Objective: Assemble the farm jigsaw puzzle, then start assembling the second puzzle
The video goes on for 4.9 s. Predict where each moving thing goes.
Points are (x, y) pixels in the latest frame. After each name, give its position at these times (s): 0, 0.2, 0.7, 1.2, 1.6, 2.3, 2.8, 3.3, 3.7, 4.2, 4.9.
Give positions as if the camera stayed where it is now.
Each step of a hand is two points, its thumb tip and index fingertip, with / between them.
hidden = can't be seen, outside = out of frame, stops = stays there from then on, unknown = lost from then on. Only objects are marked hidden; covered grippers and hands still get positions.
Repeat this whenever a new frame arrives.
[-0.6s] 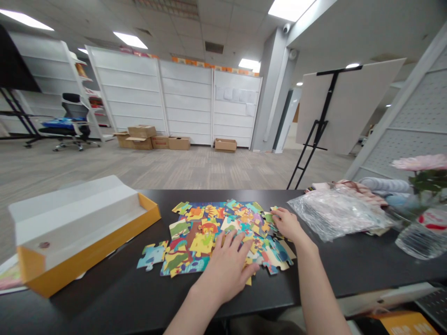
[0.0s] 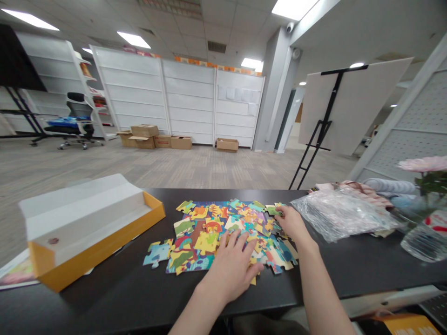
yellow and dark patterned puzzle piece: (279, 208) (282, 205) (282, 205) (282, 205) (282, 205) (282, 205) (282, 205) (282, 204) (279, 200) (260, 196) (260, 196)
blue and yellow puzzle piece: hidden hidden hidden (282, 227) (303, 236) hidden hidden hidden (287, 234) stops
right hand: (277, 216)/(275, 212) (279, 222)/(277, 221) (279, 220)/(274, 217) (281, 235)/(276, 225) (298, 240)/(293, 229) (288, 232)/(284, 227) (279, 222)/(278, 220) (282, 208)/(286, 210) (281, 204)/(284, 204) (275, 200)/(274, 202) (272, 216)/(271, 209)

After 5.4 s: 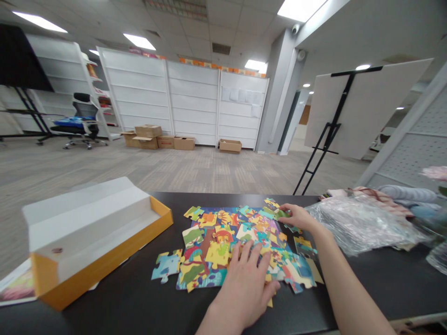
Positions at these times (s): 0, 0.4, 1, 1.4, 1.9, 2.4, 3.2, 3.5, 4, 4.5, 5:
green puzzle piece with pale border: (267, 212) (270, 213) (273, 214) (277, 215) (282, 217) (272, 209) (268, 213) stops
left hand: (281, 284)/(274, 254) (282, 283)/(273, 254) (283, 281)/(271, 254) (257, 262)/(249, 240) (258, 274)/(251, 247) (262, 275)/(254, 245) (262, 275)/(256, 249) (257, 275)/(254, 252) (260, 276)/(256, 251) (256, 277)/(253, 254) (256, 279)/(254, 256)
right hand: (280, 218)/(279, 212) (271, 213)/(274, 209) (276, 207)/(279, 210) (258, 221)/(256, 222) (283, 223)/(284, 215) (273, 205)/(276, 207) (263, 218)/(264, 211) (263, 217)/(265, 211) (262, 217)/(263, 212) (266, 214)/(265, 211) (264, 217)/(264, 212)

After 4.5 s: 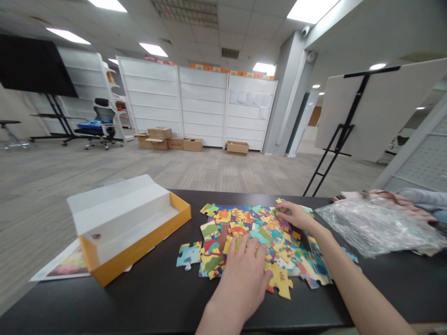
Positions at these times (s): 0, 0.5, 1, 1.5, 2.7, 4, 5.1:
left hand: (273, 270)/(269, 248) (273, 271)/(269, 251) (273, 270)/(269, 251) (243, 250)/(243, 237) (248, 251)/(248, 244) (253, 254)/(253, 245) (258, 256)/(257, 250)
right hand: (278, 213)/(276, 210) (276, 216)/(275, 212) (277, 216)/(276, 211) (278, 215)/(276, 211) (270, 227)/(267, 215) (277, 215)/(279, 213) (261, 212)/(264, 210)

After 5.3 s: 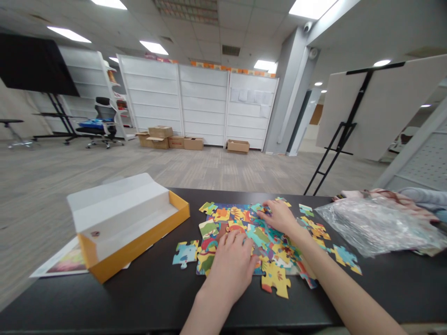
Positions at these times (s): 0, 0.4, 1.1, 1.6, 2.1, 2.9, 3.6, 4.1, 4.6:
teal puzzle piece: (257, 208) (257, 210) (233, 219) (206, 246) (208, 250) (212, 258) stops
left hand: (255, 255)/(254, 248) (254, 255)/(253, 247) (225, 223)/(222, 211) (179, 223)/(182, 214) (202, 241)/(209, 237) (209, 277)/(212, 248) (204, 249)/(206, 236) (207, 239)/(208, 226) (213, 237)/(208, 225)
right hand: (258, 212)/(263, 208) (257, 215)/(259, 206) (240, 216)/(244, 214) (198, 268)/(199, 257) (226, 268)/(221, 253) (236, 271)/(227, 252) (217, 272)/(216, 256) (225, 254)/(224, 252) (231, 249)/(229, 249)

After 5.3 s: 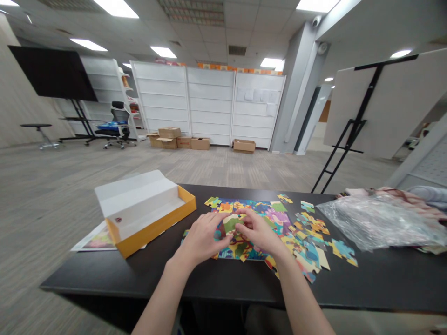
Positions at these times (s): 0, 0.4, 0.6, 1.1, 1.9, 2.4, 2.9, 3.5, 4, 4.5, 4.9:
green and cream corner puzzle piece: (231, 223) (234, 221) (237, 225) (232, 226) (197, 208) (193, 204) (199, 207) (211, 210) (221, 203) stops
green and yellow puzzle piece: (213, 202) (213, 202) (213, 202) (213, 202) (215, 202) (215, 205) (221, 215) (224, 222) stops
left hand: (229, 233)/(232, 217) (231, 234)/(234, 215) (228, 234)/(229, 219) (235, 242)/(236, 217) (203, 214)/(197, 201) (197, 212)/(192, 196) (203, 215)/(196, 194) (214, 217)/(211, 204) (222, 208)/(223, 201) (219, 205)/(224, 202) (218, 202)/(223, 201)
right hand: (235, 225)/(234, 215) (239, 218)/(238, 215) (241, 221)/(242, 218) (238, 222)/(235, 219) (211, 206)/(220, 200) (216, 210)/(220, 202) (225, 222)/(224, 214) (228, 228)/(226, 220) (249, 208)/(247, 209) (275, 206)/(273, 210) (279, 208)/(277, 213)

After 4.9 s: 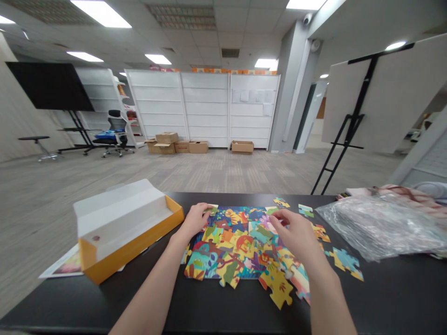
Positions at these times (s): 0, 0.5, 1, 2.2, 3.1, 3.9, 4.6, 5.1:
yellow puzzle piece with green patch: (230, 271) (230, 271) (230, 271) (228, 269) (227, 251) hidden hidden hidden
left hand: (209, 211)/(214, 209) (208, 212)/(211, 209) (209, 212)/(212, 209) (222, 285)/(222, 264) (222, 264)/(233, 245) (217, 254)/(226, 239) (210, 247)/(216, 242) (210, 247)/(216, 244)
right hand: (272, 217)/(270, 222) (268, 219)/(265, 223) (259, 226)/(258, 228) (245, 270)/(237, 259) (233, 254)/(239, 249) (281, 225)/(281, 221) (287, 227)/(281, 222) (286, 228)/(280, 222)

